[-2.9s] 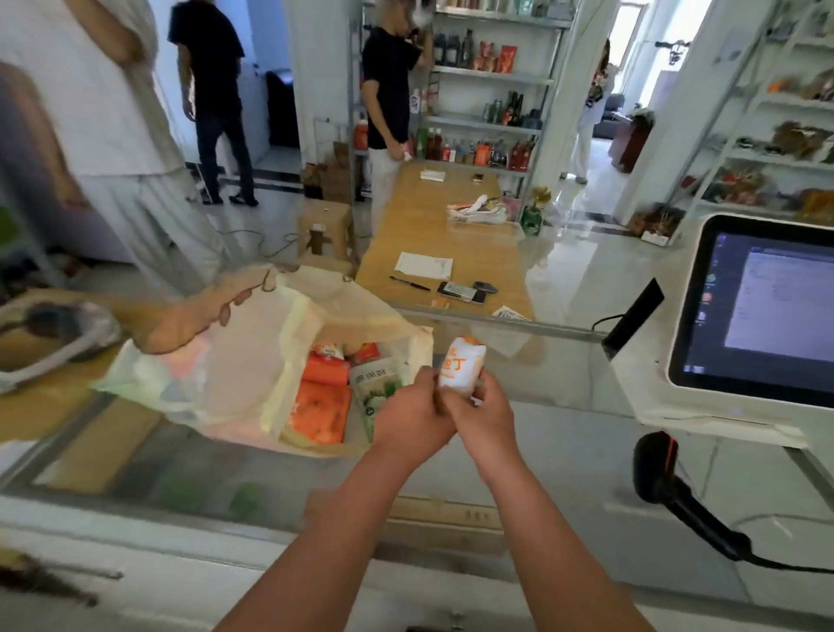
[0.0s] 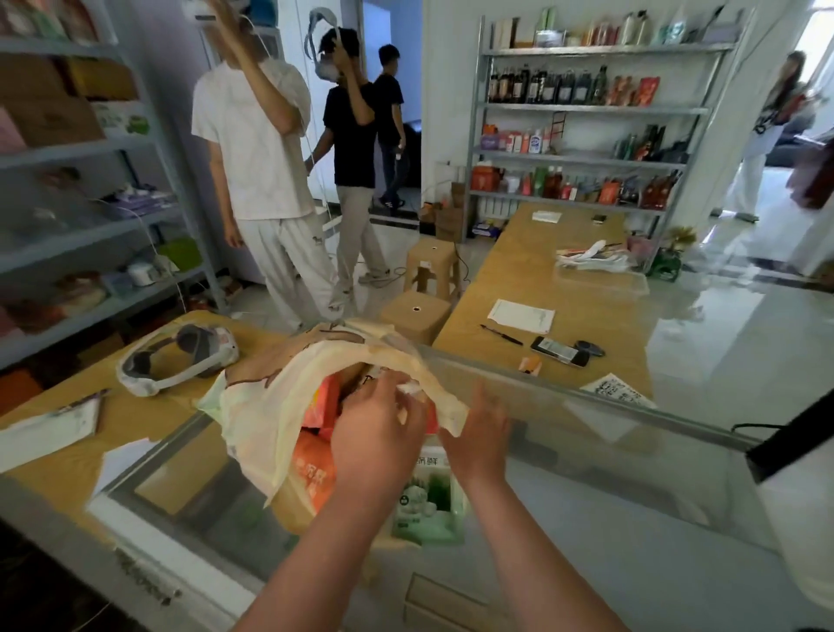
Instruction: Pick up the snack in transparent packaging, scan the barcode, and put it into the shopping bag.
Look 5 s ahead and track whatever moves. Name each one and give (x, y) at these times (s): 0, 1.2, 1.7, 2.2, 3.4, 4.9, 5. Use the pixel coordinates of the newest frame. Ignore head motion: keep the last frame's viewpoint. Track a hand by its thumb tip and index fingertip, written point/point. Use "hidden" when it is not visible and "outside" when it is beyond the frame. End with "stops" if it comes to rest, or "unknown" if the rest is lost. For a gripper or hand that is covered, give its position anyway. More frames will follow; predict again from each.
pale yellow plastic shopping bag: (326, 410) (342, 425) (333, 351) (384, 405) (320, 338) (360, 437) (360, 437)
round cracker in transparent wrapper: hidden hidden (270, 499) hidden hidden (333, 619) (362, 624)
left hand: (411, 394)/(408, 374) (235, 431)/(245, 432) (145, 214)/(169, 221) (266, 233)/(267, 248) (157, 258)/(174, 261) (337, 624)/(347, 572) (370, 625)/(378, 578)
right hand: (441, 415)/(471, 386) (463, 403)/(460, 397) (469, 233)/(460, 216) (558, 277)/(547, 263) (475, 294)/(477, 289) (514, 507)/(521, 502) (518, 534)/(520, 526)

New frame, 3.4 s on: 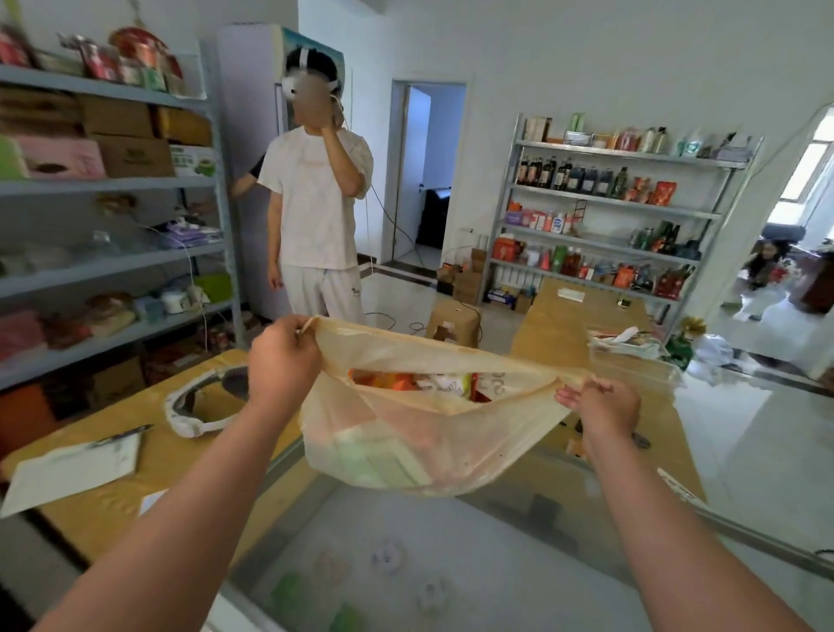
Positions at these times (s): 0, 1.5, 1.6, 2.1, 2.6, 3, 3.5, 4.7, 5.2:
pale yellow plastic shopping bag: (424, 410) (450, 520) stops
left hand: (306, 321)/(314, 324) outside outside outside outside outside outside outside outside
right hand: (588, 387)/(586, 382) (635, 627)/(640, 621) outside outside outside outside outside outside outside

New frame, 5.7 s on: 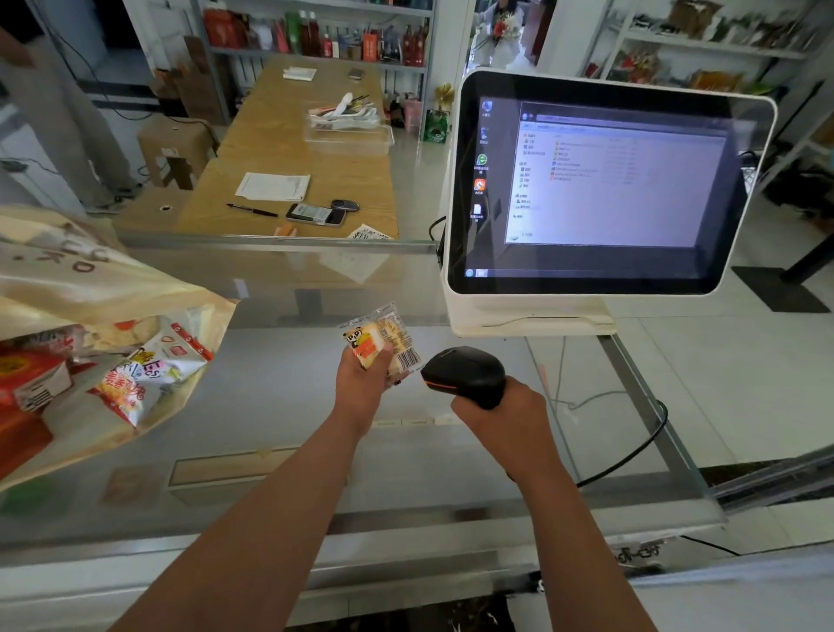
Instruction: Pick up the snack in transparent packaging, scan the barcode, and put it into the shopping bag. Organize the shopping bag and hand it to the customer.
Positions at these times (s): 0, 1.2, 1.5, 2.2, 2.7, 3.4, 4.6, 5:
pale yellow plastic shopping bag: (91, 336) (91, 336) (91, 336) (128, 334) (78, 343) (88, 363) outside (56, 267)
round cracker in transparent wrapper: (380, 344) (324, 361) (210, 370) (13, 379) hidden hidden hidden hidden
black handheld barcode scanner: (472, 381) (442, 406) (404, 411) (404, 411) hidden hidden hidden hidden
left hand: (387, 343)/(379, 334) (321, 352)/(330, 347) (215, 353)/(244, 356) outside outside outside unknown
right hand: (461, 398)/(477, 406) (401, 400)/(432, 368) (187, 381)/(221, 354) (22, 380)/(37, 372) outside (208, 308)/(218, 293) outside outside

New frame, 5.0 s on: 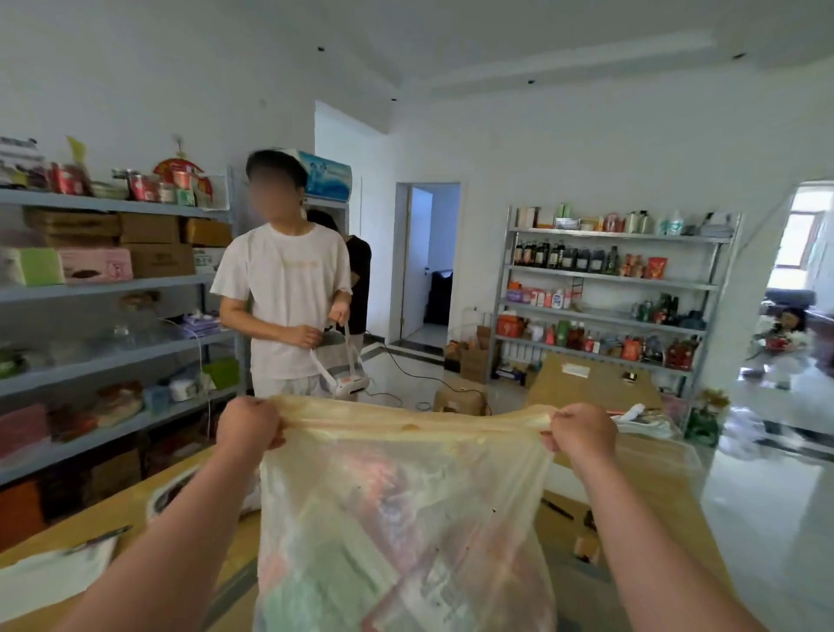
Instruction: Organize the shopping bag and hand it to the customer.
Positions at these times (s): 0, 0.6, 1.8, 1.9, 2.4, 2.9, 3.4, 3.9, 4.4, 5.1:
pale yellow plastic shopping bag: (407, 515) (409, 511) (406, 523) (407, 523) (408, 528) (403, 531) (403, 534) (404, 526) (408, 522) (410, 543)
left hand: (263, 407)/(273, 409) (261, 382)/(273, 377) (260, 394)/(267, 412) (261, 395)/(269, 414) (269, 385)/(277, 407) (264, 388)/(277, 403) (270, 386)/(282, 400) (260, 401)/(271, 416) (266, 381)/(284, 391) (277, 448)/(278, 460)
right hand: (558, 416)/(546, 425) (567, 400)/(563, 395) (566, 418)/(561, 415) (573, 424)/(568, 422) (515, 405)/(515, 403) (430, 432)/(451, 472) (437, 475)/(474, 491) (539, 463)/(543, 419) (568, 420)/(555, 415) (579, 449)/(570, 445)

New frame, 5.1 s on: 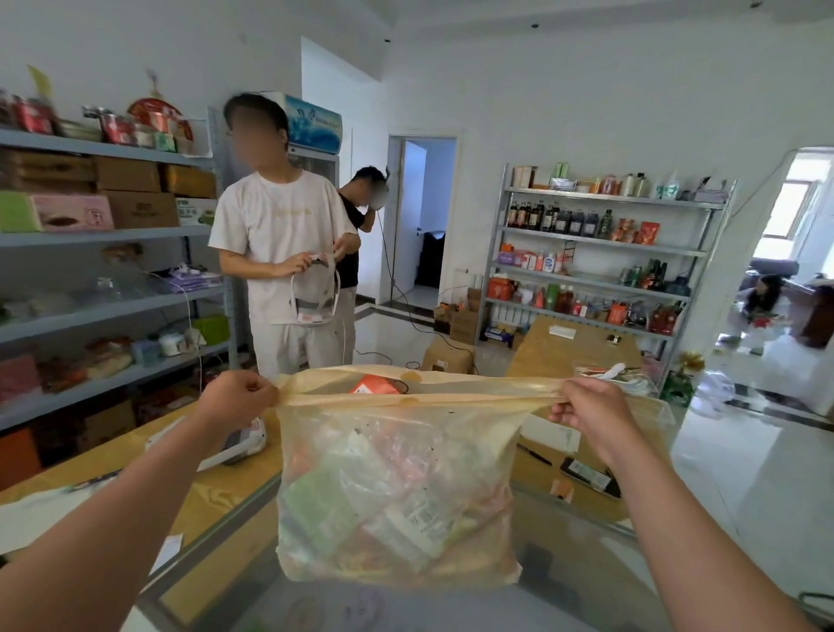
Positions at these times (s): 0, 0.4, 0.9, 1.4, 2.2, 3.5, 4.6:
left hand: (274, 389)/(275, 400) (289, 335)/(279, 359) (309, 315)/(305, 341) (273, 322)/(279, 346) (280, 354)/(284, 356) (262, 350)/(271, 358) (276, 406)/(276, 413)
right hand: (562, 392)/(554, 389) (540, 373)/(535, 372) (378, 380)/(359, 382) (427, 416)/(433, 406) (554, 357)/(541, 362) (559, 373)/(551, 372) (556, 435)/(549, 425)

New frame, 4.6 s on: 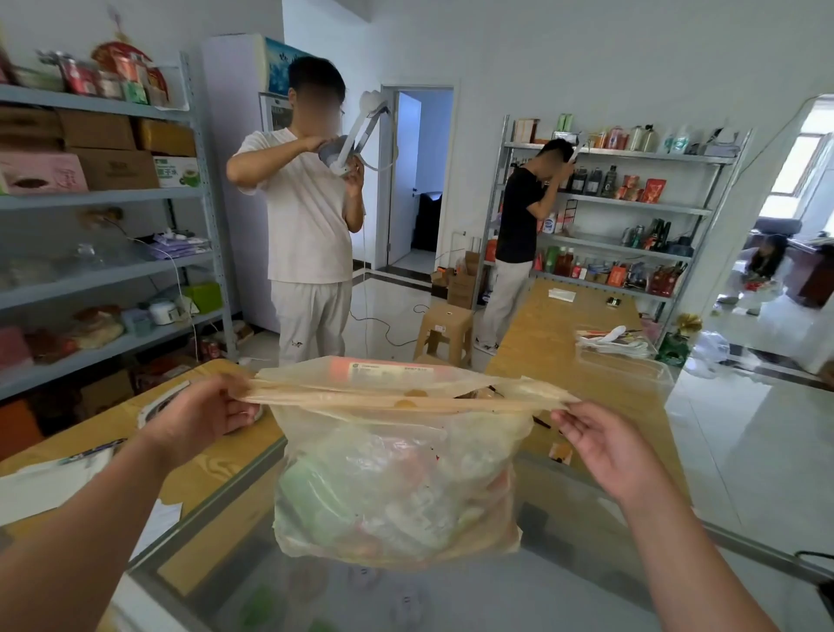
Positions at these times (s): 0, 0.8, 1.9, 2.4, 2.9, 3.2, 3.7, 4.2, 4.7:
pale yellow plastic shopping bag: (399, 463) (392, 442) (392, 462) (390, 460) (387, 454) (388, 453) (388, 443) (390, 458) (390, 458)
left hand: (262, 380)/(263, 386) (243, 332)/(251, 314) (357, 384)/(345, 339) (383, 372)/(378, 375) (360, 371)/(368, 358) (352, 366)/(364, 356) (352, 340)/(362, 335) (369, 393)/(366, 382) (332, 417)/(336, 416)
right hand: (565, 406)/(558, 395) (563, 339)/(563, 334) (549, 424)/(540, 420) (478, 376)/(488, 331) (469, 346)/(462, 362) (430, 388)/(452, 372) (476, 316)/(471, 334) (517, 417)/(498, 378) (506, 437)/(492, 412)

